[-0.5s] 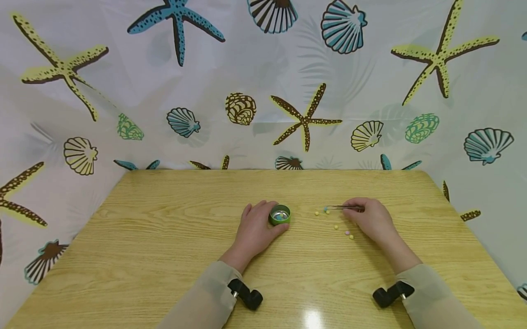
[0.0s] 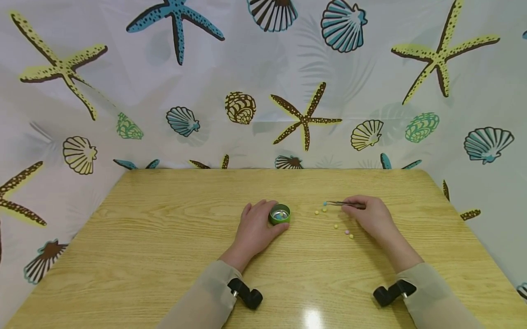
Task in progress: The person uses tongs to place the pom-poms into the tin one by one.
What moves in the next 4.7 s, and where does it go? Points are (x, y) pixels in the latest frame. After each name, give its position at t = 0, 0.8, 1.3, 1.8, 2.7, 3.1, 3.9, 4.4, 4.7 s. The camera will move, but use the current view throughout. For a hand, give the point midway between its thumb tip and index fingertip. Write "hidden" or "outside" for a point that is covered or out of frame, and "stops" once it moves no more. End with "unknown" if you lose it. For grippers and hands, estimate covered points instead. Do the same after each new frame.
metal tweezers: (346, 204) (323, 198) (308, 202) (306, 206) (315, 202) (332, 199) (349, 204) stops
blue pom-pom: (325, 203) (301, 198) (288, 204) (285, 209) hidden hidden hidden hidden hidden
right hand: (320, 200) (300, 196) (288, 200) (286, 203) (294, 199) (308, 197) (321, 200) (321, 203) (321, 204)

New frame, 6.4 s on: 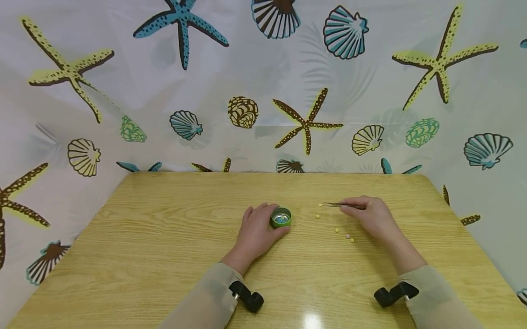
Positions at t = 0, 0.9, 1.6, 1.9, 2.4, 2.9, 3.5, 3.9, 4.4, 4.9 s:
metal tweezers: (343, 205) (315, 205) (309, 211) (309, 211) (314, 208) (328, 204) (340, 208) (340, 211) stops
yellow pom-pom: (320, 205) (292, 207) (287, 214) (285, 217) hidden hidden hidden hidden hidden hidden
right hand: (319, 201) (294, 202) (289, 207) (290, 208) (294, 205) (305, 201) (314, 204) (315, 207) stops

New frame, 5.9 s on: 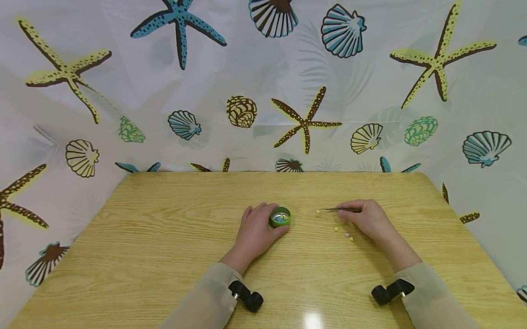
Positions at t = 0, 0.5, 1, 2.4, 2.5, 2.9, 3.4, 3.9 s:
metal tweezers: (340, 209) (332, 205) (319, 204) (307, 209) (307, 208) (313, 205) (327, 204) (343, 207)
yellow pom-pom: (318, 211) (309, 206) (296, 207) (286, 217) hidden hidden hidden hidden
right hand: (315, 206) (309, 202) (296, 202) (287, 204) (288, 204) (292, 202) (305, 200) (317, 203)

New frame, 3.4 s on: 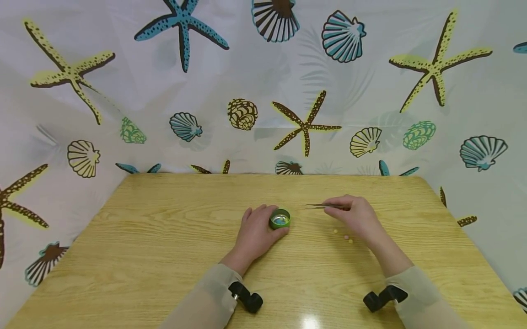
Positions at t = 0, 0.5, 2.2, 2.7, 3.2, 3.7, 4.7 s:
metal tweezers: (327, 206) (342, 209) (359, 225) (359, 226) (359, 225) (352, 216) (315, 209)
yellow pom-pom: (335, 231) (335, 231) (335, 231) (335, 231) (335, 229) (328, 218) (292, 211)
right hand: (304, 202) (317, 205) (332, 220) (332, 220) (331, 220) (326, 211) (294, 205)

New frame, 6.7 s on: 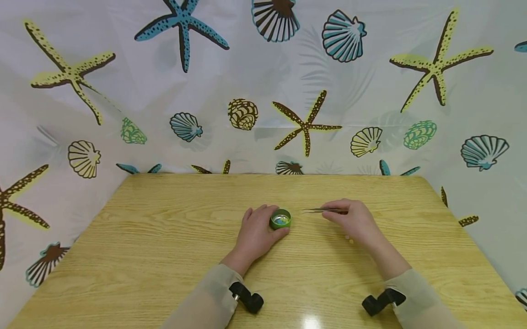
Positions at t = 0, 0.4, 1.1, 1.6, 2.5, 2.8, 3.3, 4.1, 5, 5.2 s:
metal tweezers: (325, 210) (340, 212) (362, 219) (369, 225) (371, 231) (371, 231) (372, 231) (358, 219) (324, 208) (319, 209)
pink pom-pom: (347, 237) (347, 237) (347, 237) (347, 237) (347, 237) (347, 237) (348, 236) (335, 223) (300, 211) (296, 212)
right hand: (302, 206) (316, 208) (333, 214) (339, 219) (342, 225) (343, 226) (343, 226) (331, 214) (301, 205) (297, 205)

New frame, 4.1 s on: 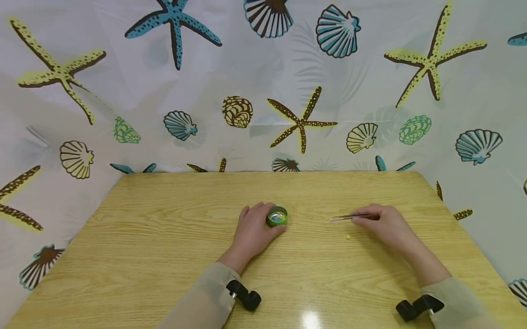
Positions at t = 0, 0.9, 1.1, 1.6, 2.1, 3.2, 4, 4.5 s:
metal tweezers: (354, 216) (320, 206) (315, 206) (307, 208) (305, 210) (313, 210) (339, 214) (358, 220)
pink pom-pom: (331, 219) (297, 209) (292, 209) (285, 212) (283, 215) hidden hidden hidden
right hand: (328, 211) (298, 202) (293, 203) (287, 205) (286, 207) (292, 207) (315, 209) (330, 214)

